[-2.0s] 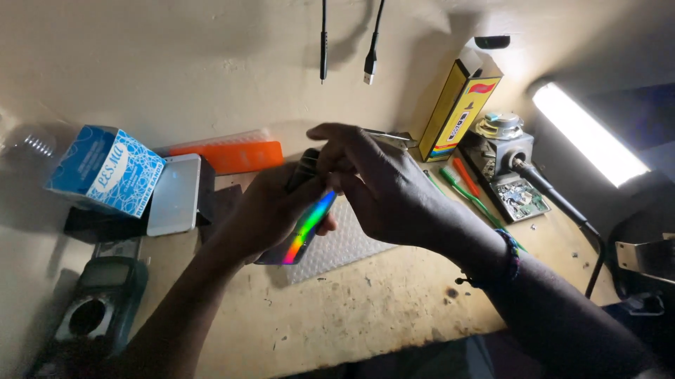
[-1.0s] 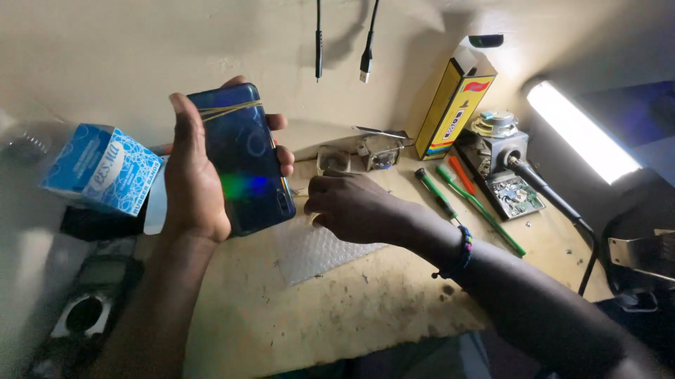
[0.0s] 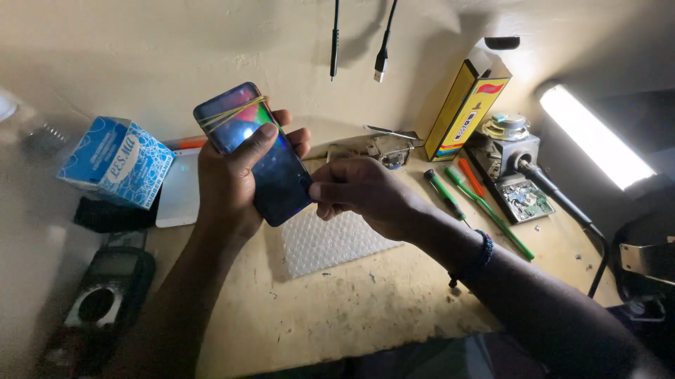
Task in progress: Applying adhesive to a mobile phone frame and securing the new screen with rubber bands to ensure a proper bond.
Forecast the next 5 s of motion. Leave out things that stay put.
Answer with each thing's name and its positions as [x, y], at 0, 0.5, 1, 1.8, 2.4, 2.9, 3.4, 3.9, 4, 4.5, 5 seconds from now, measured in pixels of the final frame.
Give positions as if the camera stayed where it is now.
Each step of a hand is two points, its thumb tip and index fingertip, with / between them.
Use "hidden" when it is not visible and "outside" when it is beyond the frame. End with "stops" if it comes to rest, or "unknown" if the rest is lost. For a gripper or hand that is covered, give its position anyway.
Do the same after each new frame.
blue smartphone: [256, 155] [268, 155] [307, 200] [305, 214] [286, 199] [265, 184] [320, 266] [281, 192] [282, 191] [308, 239] [315, 248]
yellow rubber band: [232, 113] [241, 115] [264, 209] [294, 266] [277, 249] [272, 238] [295, 298] [282, 243] [282, 242] [278, 284] [299, 280]
yellow rubber band: hidden hidden hidden [360, 125] [314, 162] [327, 144] [329, 143] [330, 142] [330, 139] [345, 211] [329, 176]
left hand: [275, 131]/[265, 107] [270, 129]/[275, 103] [218, 131]/[332, 181] [337, 182]/[343, 176] [316, 173]/[321, 167] [278, 140]/[299, 131] [369, 232]/[381, 242] [302, 155]/[319, 151] [304, 158]/[320, 153] [338, 211]/[357, 222] [346, 214]/[363, 219]
right hand: [314, 193]/[317, 200] [325, 186]/[327, 191] [359, 163]/[356, 169] [355, 141]/[357, 98] [352, 165]/[359, 180] [391, 133]/[386, 146] [319, 194]/[339, 209] [414, 123]/[395, 133] [398, 143]/[408, 159] [348, 180]/[357, 186] [329, 173]/[336, 189]

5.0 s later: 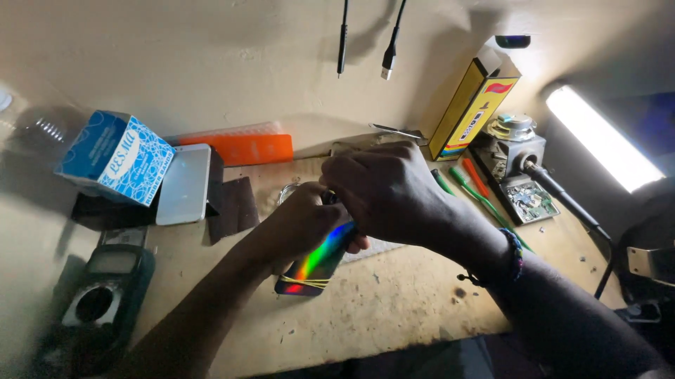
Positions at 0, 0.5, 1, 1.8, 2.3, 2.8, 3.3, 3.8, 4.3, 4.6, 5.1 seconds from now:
blue smartphone: [320, 248] [287, 192] [282, 183] [317, 261] [316, 259] [310, 270] [294, 196] [280, 186] [291, 184] [287, 176] [279, 168]
yellow rubber band: [303, 281] [288, 245] [288, 238] [294, 286] [292, 286] [300, 286] [291, 246] [289, 231] [306, 234] [309, 222] [316, 207]
yellow rubber band: [335, 176] [319, 142] [319, 137] [334, 185] [342, 211] [321, 180] [301, 150] [284, 156] [286, 142] [270, 127] [263, 133]
left hand: [351, 214]/[367, 219] [310, 153]/[320, 150] [288, 127]/[311, 127] [365, 232]/[372, 233] [373, 232]/[372, 235] [368, 214]/[358, 225] [321, 167]/[306, 150] [282, 124]/[290, 144] [281, 115]/[289, 133] [267, 113]/[304, 126] [261, 119]/[255, 100]
right hand: [336, 173]/[343, 189] [384, 136]/[387, 132] [424, 196]/[389, 187] [326, 171]/[331, 178] [332, 162]/[336, 167] [300, 209]/[309, 215] [325, 160]/[336, 146] [336, 189]/[325, 191] [337, 157]/[355, 141] [317, 188]/[312, 176] [292, 243]/[303, 159]

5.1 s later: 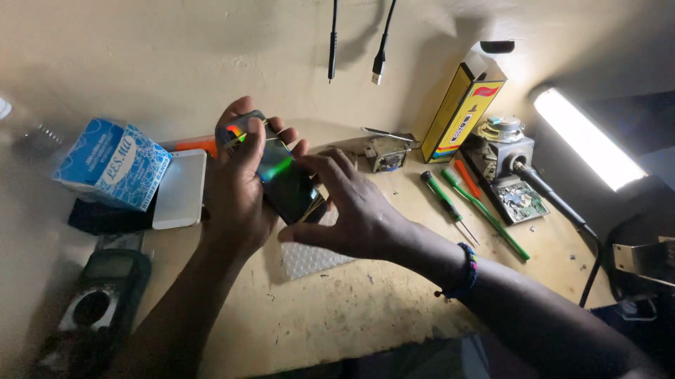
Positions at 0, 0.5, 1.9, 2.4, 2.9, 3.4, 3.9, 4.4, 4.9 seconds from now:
blue smartphone: [274, 171] [288, 189] [340, 228] [350, 232] [344, 226] [341, 224] [343, 225] stops
yellow rubber band: [310, 208] [299, 235] [382, 228] [391, 250] hidden hidden hidden [385, 221] [385, 221]
yellow rubber band: [258, 137] [277, 142] [307, 235] [315, 227] stops
bubble wrap sheet: [322, 253] [322, 253] [322, 253] [342, 256] [343, 252] stops
left hand: [256, 123]/[251, 105] [229, 124]/[280, 115] [293, 217]/[300, 210] [301, 230]/[304, 203] [294, 256]/[304, 200] [291, 250]/[304, 199] [292, 226]/[303, 215] [310, 173]/[316, 164] [283, 140]/[282, 143]
right hand: [286, 243]/[297, 161] [310, 186]/[316, 175] [351, 253]/[329, 201] [349, 266]/[334, 206] [345, 258]/[332, 202] [346, 255]/[329, 200] [350, 254]/[326, 202] [338, 156]/[350, 183] [367, 117]/[366, 149]

